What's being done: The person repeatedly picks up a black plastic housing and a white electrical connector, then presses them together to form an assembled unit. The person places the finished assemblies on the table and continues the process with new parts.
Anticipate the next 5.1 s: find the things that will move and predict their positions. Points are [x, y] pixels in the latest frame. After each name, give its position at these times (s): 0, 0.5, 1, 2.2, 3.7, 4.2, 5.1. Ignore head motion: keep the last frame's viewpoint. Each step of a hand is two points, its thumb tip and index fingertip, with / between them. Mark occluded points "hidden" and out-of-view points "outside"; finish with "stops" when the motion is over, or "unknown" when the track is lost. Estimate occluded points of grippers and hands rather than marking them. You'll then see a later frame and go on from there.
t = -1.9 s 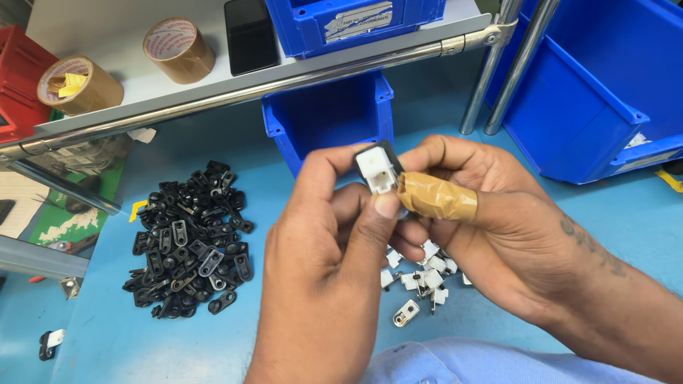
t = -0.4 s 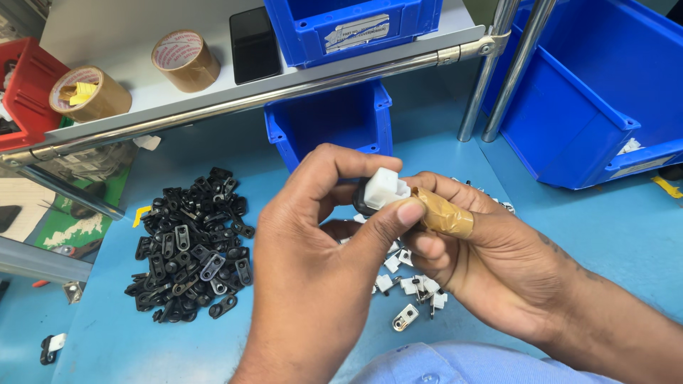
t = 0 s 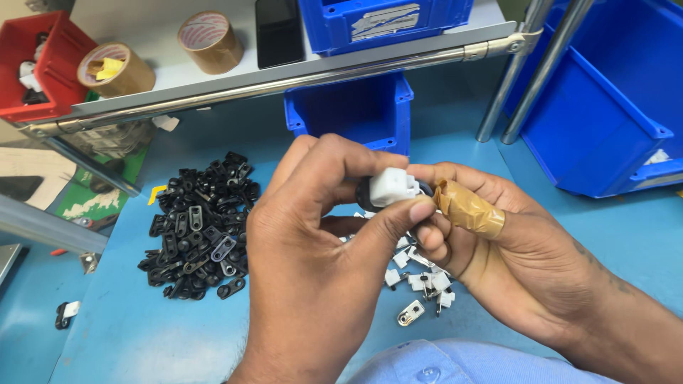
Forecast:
black plastic housing: [365, 194] [351, 201] [429, 198] [366, 200] [56, 313] stops
white electrical connector: [393, 188] [380, 196] [428, 250] [352, 203] [47, 309] stops
black plastic housing: [231, 288] [231, 288] [231, 288] [231, 288] [231, 288] [107, 286] [261, 287]
white electrical connector: hidden hidden hidden hidden [293, 298] [309, 308] [301, 256]
left hand: [425, 206]/[400, 179] [410, 204]/[377, 178] [434, 211]/[421, 204] [325, 203]/[337, 175] [92, 244]/[84, 234] [195, 282]/[215, 275] [284, 261]/[296, 251]
right hand: [457, 189]/[407, 183] [439, 206]/[394, 190] [479, 191]/[443, 164] [370, 262]/[356, 207] [335, 293]/[322, 294] [303, 319]/[309, 320] [308, 271]/[317, 261]

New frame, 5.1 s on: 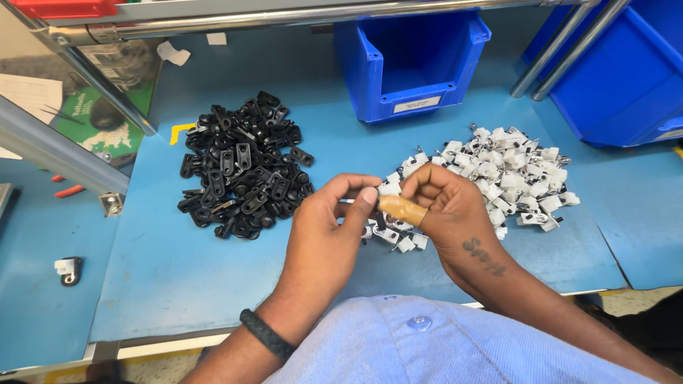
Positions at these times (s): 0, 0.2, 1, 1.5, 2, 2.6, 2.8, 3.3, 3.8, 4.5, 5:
black plastic housing: [377, 213] [388, 214] [461, 190] [491, 84] [463, 116] [391, 131] [392, 119] [401, 140] [368, 129] [365, 131] [354, 139]
white electrical connector: [388, 192] [409, 202] [508, 159] [579, 59] [513, 118] [351, 159] [348, 144] [349, 133] [349, 126] [360, 129] [350, 140]
left hand: [375, 195]/[381, 188] [399, 208]/[401, 191] [504, 162]/[493, 152] [567, 110]/[520, 62] [500, 163]/[492, 82] [355, 187]/[368, 124] [351, 173]/[365, 119] [352, 162]/[363, 119] [358, 154]/[359, 126] [375, 157]/[361, 126] [368, 157]/[339, 134]
right hand: [392, 207]/[400, 198] [410, 216]/[402, 196] [517, 177]/[502, 160] [591, 81]/[567, 68] [511, 146]/[513, 104] [390, 159]/[383, 167] [395, 157]/[386, 158] [393, 138]/[362, 135] [375, 151]/[357, 146] [420, 158]/[403, 143] [411, 174]/[389, 137]

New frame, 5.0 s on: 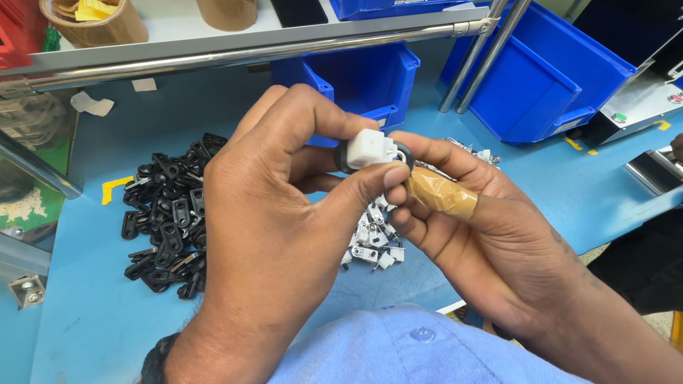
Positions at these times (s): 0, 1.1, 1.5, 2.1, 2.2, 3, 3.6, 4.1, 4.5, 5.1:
black plastic housing: [346, 156] [380, 168] [372, 143] [373, 152] [375, 152] hidden hidden hidden hidden hidden
white electrical connector: [370, 150] [380, 215] [366, 189] [351, 151] [353, 150] hidden hidden hidden hidden hidden
black plastic housing: hidden hidden hidden hidden hidden hidden hidden [275, 231] [320, 230] [363, 246]
white electrical connector: hidden hidden hidden hidden hidden [338, 252] [343, 268] [366, 268] [372, 242] [377, 229]
left hand: [393, 164]/[364, 144] [375, 175]/[390, 171] [354, 147]/[366, 138] [327, 131]/[351, 124] [327, 133]/[349, 127] unknown
right hand: [429, 176]/[388, 147] [403, 180]/[399, 182] [397, 179]/[382, 171] [354, 178]/[360, 124] [356, 175]/[362, 123] [368, 235]/[366, 231] [346, 280]/[341, 265] [364, 281]/[371, 266] [368, 259]/[373, 246] [387, 247]/[380, 223]

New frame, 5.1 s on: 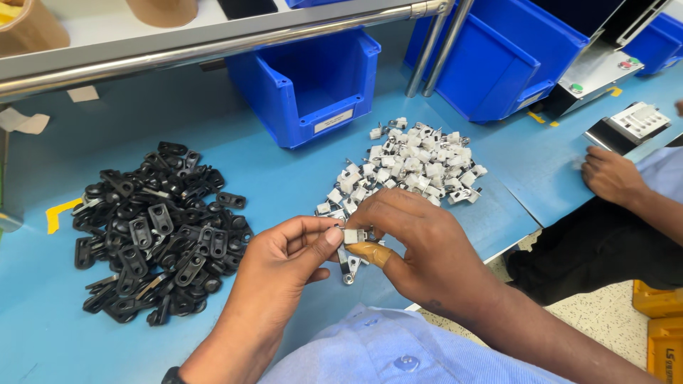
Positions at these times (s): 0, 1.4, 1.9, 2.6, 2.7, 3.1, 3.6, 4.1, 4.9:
black plastic housing: [341, 252] [384, 165] [375, 132] [387, 133] [384, 138] [346, 149] [338, 138] [332, 160] [360, 164]
white electrical connector: [353, 236] [412, 147] [398, 139] [376, 153] [375, 155] [358, 152] [359, 129] [358, 147] [364, 222]
left hand: [338, 233]/[345, 230] [412, 189]/[402, 137] [391, 167]/[381, 112] [384, 184]/[388, 120] [381, 186]/[386, 132] [366, 179]/[362, 145] [377, 166]/[339, 135] [387, 165]/[350, 142] [359, 180]/[362, 162]
right hand: [365, 252]/[355, 228] [429, 173]/[421, 145] [432, 154]/[423, 131] [410, 155]/[396, 155] [413, 147]/[388, 155] [395, 168]/[377, 168] [407, 169]/[382, 145] [415, 169]/[371, 153] [396, 180]/[384, 152]

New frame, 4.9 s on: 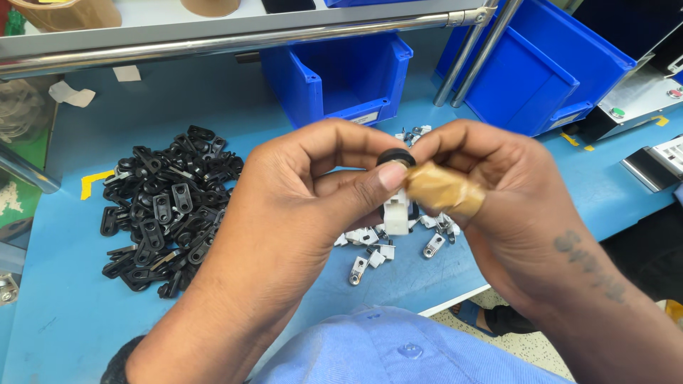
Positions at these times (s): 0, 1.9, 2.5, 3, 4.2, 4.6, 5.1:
black plastic housing: hidden hidden [201, 227] [12, 138] hidden hidden hidden
black plastic housing: hidden hidden hidden hidden [358, 173] [380, 150] [373, 153]
white electrical connector: [357, 270] [358, 266] [359, 280] [365, 253] [386, 167] [406, 141] [380, 164]
right hand: [429, 180]/[418, 154] [361, 276]/[358, 258] [353, 290]/[360, 275] [359, 267]/[358, 250] [402, 178]/[386, 175] [438, 157]/[419, 133] [405, 180]/[399, 170]

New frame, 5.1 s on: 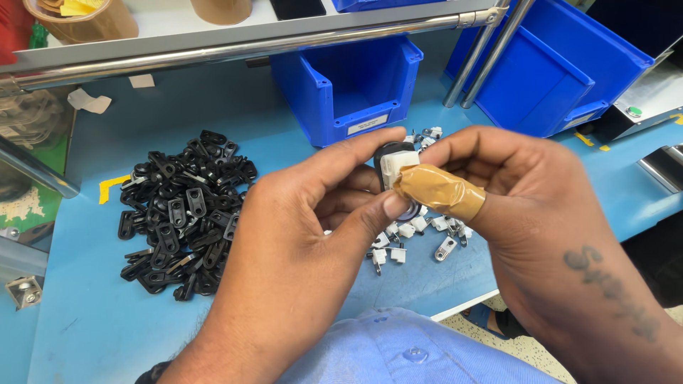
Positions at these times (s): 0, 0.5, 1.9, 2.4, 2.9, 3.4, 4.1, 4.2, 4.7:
black plastic housing: [391, 156] [402, 158] [354, 188] [341, 186] [410, 186] [380, 160] [156, 277] hidden hidden
white electrical connector: [399, 167] [397, 178] [379, 181] [366, 180] [406, 235] [382, 205] [158, 266] [21, 325] hidden
white electrical connector: [445, 249] [445, 249] hidden hidden hidden hidden hidden [443, 238] [389, 277]
left hand: [402, 205]/[404, 135] [395, 208]/[416, 153] [401, 197]/[380, 176] [394, 200]/[362, 184] [398, 198]/[410, 188] [366, 170]/[378, 156] [162, 282]/[158, 277] [83, 317]/[72, 314] [82, 353]/[57, 349]
right hand: [422, 183]/[416, 172] [438, 181]/[420, 194] [441, 200]/[404, 175] [426, 207]/[382, 170] [427, 203]/[418, 193] [411, 189]/[397, 188] [417, 250]/[417, 230] [461, 239]/[459, 222] [423, 242]/[427, 225]

